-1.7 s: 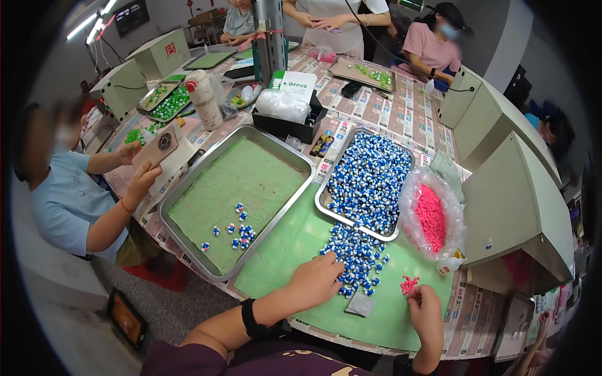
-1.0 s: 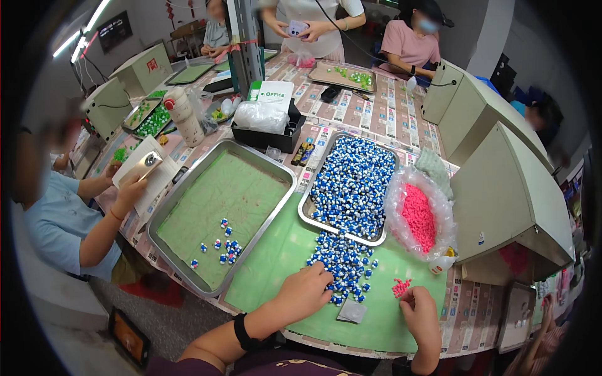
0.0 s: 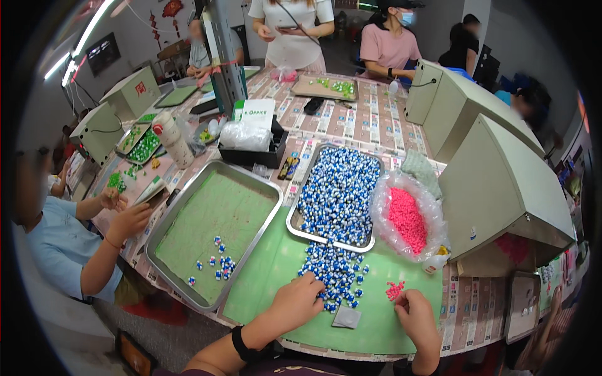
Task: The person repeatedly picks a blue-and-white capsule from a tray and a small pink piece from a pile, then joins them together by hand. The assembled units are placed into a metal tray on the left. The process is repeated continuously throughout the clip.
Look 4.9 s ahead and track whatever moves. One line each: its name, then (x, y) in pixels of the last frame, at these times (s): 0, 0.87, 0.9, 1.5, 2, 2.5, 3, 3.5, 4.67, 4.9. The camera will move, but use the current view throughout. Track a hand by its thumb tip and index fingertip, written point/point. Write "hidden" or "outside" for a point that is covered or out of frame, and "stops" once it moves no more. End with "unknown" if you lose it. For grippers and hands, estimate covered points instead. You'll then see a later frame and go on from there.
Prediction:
left hand: (320, 301)/(320, 294) (322, 303)/(317, 295) (320, 302)/(316, 294) (313, 286)/(310, 276) (313, 283)/(311, 274) (325, 292)/(327, 286) (346, 310)/(348, 304) (351, 311)/(357, 306) (348, 310)/(347, 318) (350, 307)/(350, 316)
right hand: (398, 309)/(401, 303) (398, 308)/(400, 304) (398, 308)/(400, 304) (399, 308)/(400, 303) (399, 309)/(400, 305) (396, 306)/(400, 302) (383, 308)/(385, 306) (363, 317)/(365, 317) (361, 325)/(350, 319) (365, 320)/(357, 322)

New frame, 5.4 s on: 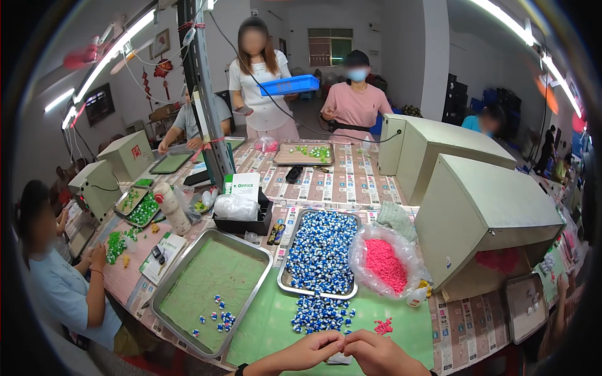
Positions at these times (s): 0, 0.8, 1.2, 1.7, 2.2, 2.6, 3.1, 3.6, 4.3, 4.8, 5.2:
blue-and-white capsule: hidden hidden (316, 318) (297, 323) (289, 323) (287, 321) (309, 327) (323, 334) (323, 338) (267, 310) (252, 302)
small pink piece: hidden hidden hidden (357, 346) (353, 347) (350, 347) (346, 348) (337, 340) (335, 346) hidden hidden
left hand: (344, 344)/(342, 352) (342, 338)/(350, 333) (319, 327)/(324, 315) (302, 329)/(306, 316) (290, 326)/(295, 310) (291, 326)/(293, 306) (313, 334)/(317, 319) (330, 344)/(331, 325) (329, 352)/(335, 338) (267, 317)/(268, 308) (230, 305)/(227, 295)
right hand: (355, 350)/(350, 351) (371, 341)/(370, 340) (386, 339)/(387, 338) (368, 345)/(371, 343) (367, 351)/(362, 349) (362, 351)/(357, 350) (360, 349)/(361, 347) (343, 343)/(353, 344) (339, 347)/(350, 346) (381, 339)/(388, 337) (399, 341)/(401, 338)

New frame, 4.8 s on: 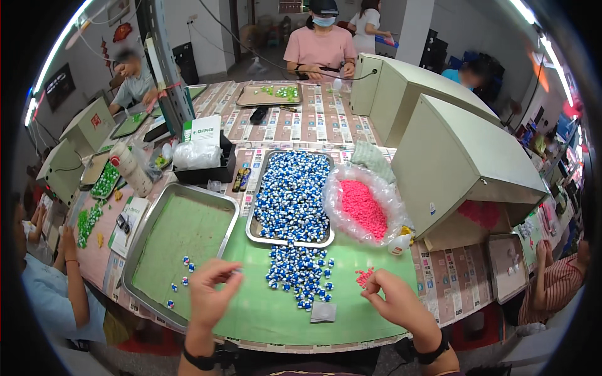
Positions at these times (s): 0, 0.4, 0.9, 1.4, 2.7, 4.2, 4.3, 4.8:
blue-and-white capsule: (235, 272) (203, 256) stops
blue-and-white capsule: hidden hidden (271, 288) (278, 295) (282, 288) (317, 298) (311, 297) (284, 288)
small pink piece: hidden (373, 291) (373, 288) (371, 290) hidden (337, 303) (335, 307) (330, 306)
left hand: (238, 277)/(238, 266) (199, 268)/(194, 257) (273, 292)/(273, 284) (274, 285)/(280, 280) (277, 292)/(285, 280) (314, 301)/(321, 295) (299, 295)/(305, 283) (283, 296)/(284, 278)
right hand: (366, 294)/(373, 291) (383, 293)/(385, 290) (379, 289)/(382, 287) (378, 292)/(380, 288) (376, 296)/(376, 293) (344, 305)/(351, 307) (345, 306)/(350, 307) (341, 308)/(340, 309)

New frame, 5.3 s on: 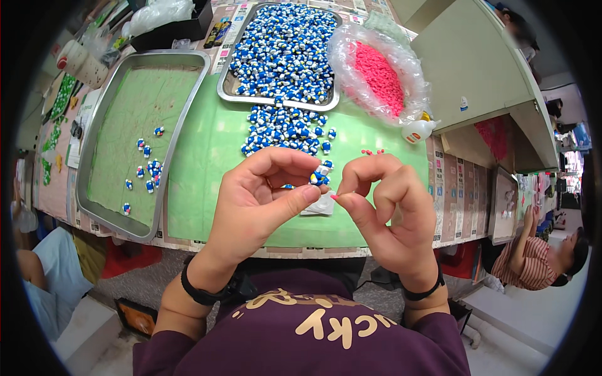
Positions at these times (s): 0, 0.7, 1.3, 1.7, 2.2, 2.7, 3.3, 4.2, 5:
left hand: (313, 192)/(312, 161) (313, 202)/(317, 182) (210, 148)/(207, 139) (154, 154)/(151, 149) (257, 181)/(257, 158) (258, 174)/(255, 165) (249, 171)/(248, 164) (296, 177)/(302, 178) (289, 188)/(292, 182)
right hand: (341, 199)/(368, 205) (331, 196)/(351, 205) (353, 174)/(365, 167) (362, 171)/(361, 163) (360, 176)/(364, 171) (361, 179)/(366, 176) (363, 183)/(367, 179) (321, 205)/(330, 193) (314, 200)/(314, 187)

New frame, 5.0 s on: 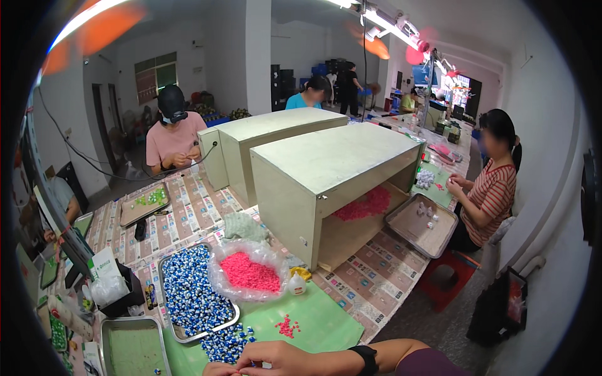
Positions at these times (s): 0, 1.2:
small pink piece: (238, 371) (258, 375)
left hand: (238, 373)/(237, 370) outside/(253, 373)
right hand: (246, 372)/(242, 367) (261, 375)/(264, 373)

